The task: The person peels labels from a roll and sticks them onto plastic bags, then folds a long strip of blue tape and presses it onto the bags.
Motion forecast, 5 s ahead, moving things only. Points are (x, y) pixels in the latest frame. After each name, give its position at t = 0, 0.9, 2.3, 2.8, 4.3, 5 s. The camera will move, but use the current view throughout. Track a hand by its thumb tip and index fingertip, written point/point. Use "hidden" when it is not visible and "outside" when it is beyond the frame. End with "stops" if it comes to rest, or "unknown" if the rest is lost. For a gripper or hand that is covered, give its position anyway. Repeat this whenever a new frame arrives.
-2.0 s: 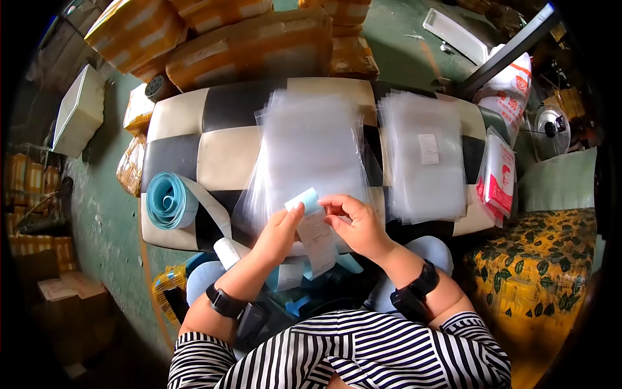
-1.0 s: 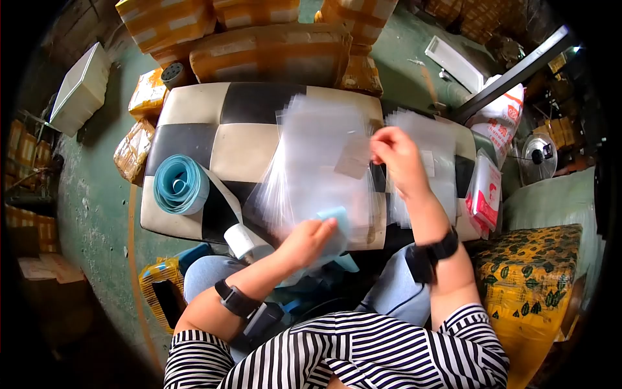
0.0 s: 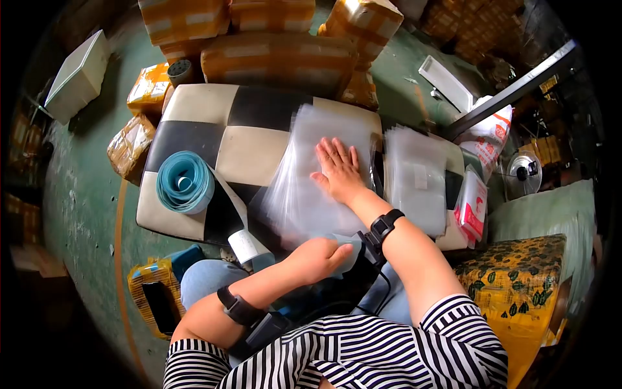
long blue label backing strip: (344, 247) (347, 247) (306, 208) (306, 212) (324, 236) (327, 234)
white printed label: (364, 166) (414, 167) (422, 183) (422, 183) (422, 183) hidden
clear plastic bag: (328, 175) (413, 180) (420, 186) stops
white printed label: hidden hidden (324, 240) (325, 241) hidden (355, 157)
clear plastic bag: hidden (327, 172) (327, 172) (327, 172) (327, 172) (345, 164)
left hand: (349, 246)/(329, 260) (355, 247)/(336, 259) (322, 205)/(318, 230) (318, 205)/(315, 231) (350, 246)/(324, 258) (349, 240)/(316, 255)
right hand: (323, 166)/(328, 147) (442, 177)/(440, 177) (341, 234)/(339, 225) (343, 233)/(342, 229) (325, 168)/(327, 150) (393, 164)/(390, 164)

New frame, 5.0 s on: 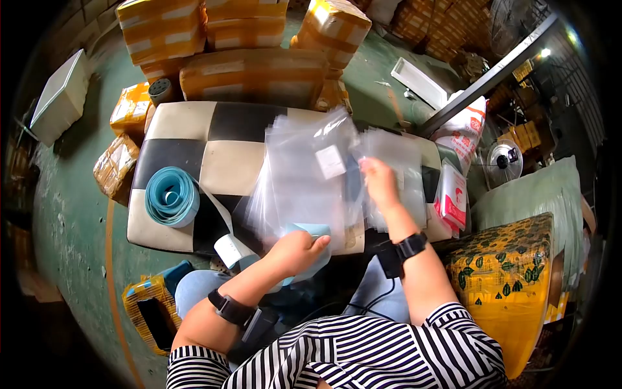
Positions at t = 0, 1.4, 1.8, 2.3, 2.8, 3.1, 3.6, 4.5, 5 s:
long blue label backing strip: (309, 234) (282, 201) (280, 205) (290, 214) (291, 214) (292, 215) (292, 213) (284, 209) (283, 213)
white printed label: (330, 161) (396, 178) (396, 178) (396, 178) (396, 178) (396, 178) hidden hidden hidden
clear plastic bag: (321, 167) (394, 178) (394, 178) (394, 178) (394, 178) (394, 178) hidden hidden hidden
white printed label: hidden (301, 237) (304, 243) (318, 172) (307, 170) (310, 174) (390, 173) (392, 179) (392, 179)
clear plastic bag: hidden (308, 176) (308, 176) (308, 176) (308, 176) (308, 184) (390, 179) stops
left hand: (330, 238)/(300, 255) (295, 206)/(293, 230) (284, 199)/(292, 219) (308, 215)/(291, 239) (312, 218)/(295, 242) (312, 218)/(294, 243) (311, 217)/(292, 241) (293, 201)/(299, 217) (279, 196)/(288, 203)
right hand: (367, 165)/(365, 165) (316, 231)/(311, 216) (319, 230)/(320, 226) (327, 157)/(329, 156) (318, 158)/(329, 144) (336, 180)/(346, 177) (419, 172)/(417, 173) (317, 230)/(314, 213) (322, 229)/(321, 225)

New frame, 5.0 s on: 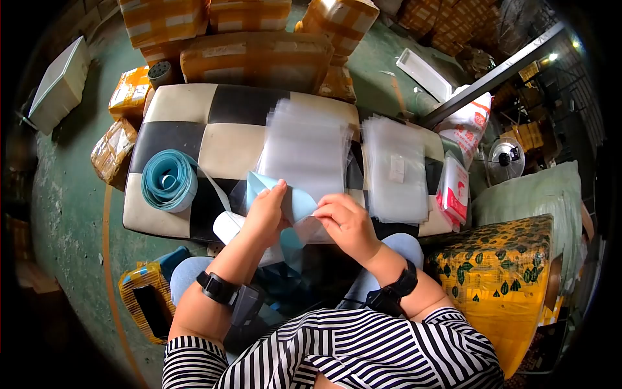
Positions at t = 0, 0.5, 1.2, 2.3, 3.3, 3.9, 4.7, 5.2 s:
long blue label backing strip: (284, 198) (293, 194) (299, 225) (300, 225) (309, 209) (280, 193) (277, 196) (285, 197)
white printed label: (306, 229) (352, 136) (308, 154) (316, 147) (404, 172) stops
clear plastic bag: (306, 158) (306, 158) (306, 158) (309, 163) (396, 165) stops
white printed label: hidden hidden hidden hidden hidden (305, 221) (300, 226) (343, 205)
left hand: (280, 181)/(288, 188) (290, 186)/(299, 203) (333, 233)/(309, 254) (331, 234)/(303, 249) (306, 193)/(312, 209) (293, 187)/(300, 202) (286, 185)/(292, 199) (275, 179)/(285, 187)
right hand: (325, 216)/(323, 213) (373, 127)/(371, 125) (310, 150)/(318, 140) (335, 161)/(351, 153) (371, 184)/(366, 176) (319, 214)/(315, 193) (322, 217)/(319, 212) (374, 186)/(375, 184)

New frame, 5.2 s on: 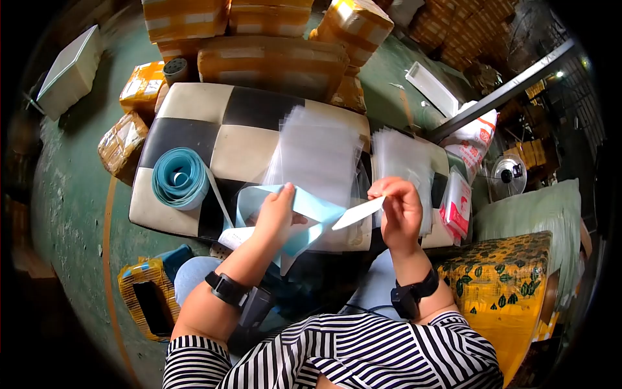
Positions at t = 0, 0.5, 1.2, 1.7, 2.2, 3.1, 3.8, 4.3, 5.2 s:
long blue label backing strip: (297, 202) (298, 219) (294, 216) (297, 215) (299, 214) (300, 199) (279, 196) (306, 225) (305, 226)
white printed label: (359, 213) (328, 163) (328, 151) (330, 160) (394, 151) (410, 185) stops
clear plastic bag: (319, 165) (319, 165) (319, 165) (321, 172) (398, 164) (404, 184) stops
white printed label: hidden hidden hidden hidden hidden hidden (304, 228) (335, 175) (312, 175)
left hand: (289, 184)/(297, 192) (334, 226)/(315, 238) (333, 226)/(314, 241) (333, 222)/(312, 237) (327, 217)/(304, 232) (298, 185)/(312, 198) (294, 186)/(298, 208) (334, 232)/(310, 243) (335, 238)/(313, 244)
right hand: (389, 196)/(389, 194) (336, 151)/(337, 151) (329, 155)/(341, 131) (348, 170)/(366, 156) (421, 163)/(419, 164) (323, 216)/(320, 214) (325, 230)/(322, 226) (348, 163)/(349, 162) (311, 182)/(313, 160)

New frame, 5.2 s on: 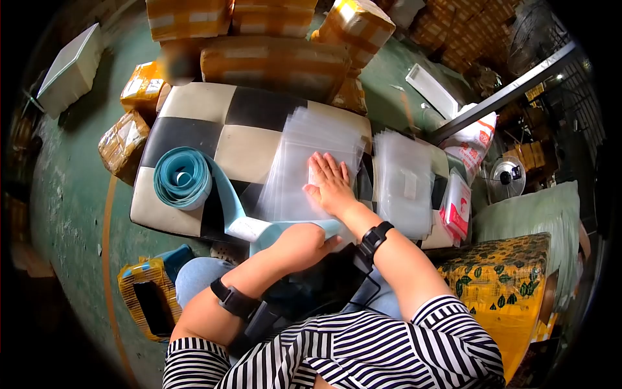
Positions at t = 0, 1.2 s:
long blue label backing strip: (309, 227) (310, 201)
white printed label: (315, 176) (395, 163)
clear plastic bag: (313, 175) (400, 182)
left hand: (339, 239)/(317, 244) (314, 194)/(309, 214)
right hand: (314, 182)/(316, 160) (428, 175)/(424, 179)

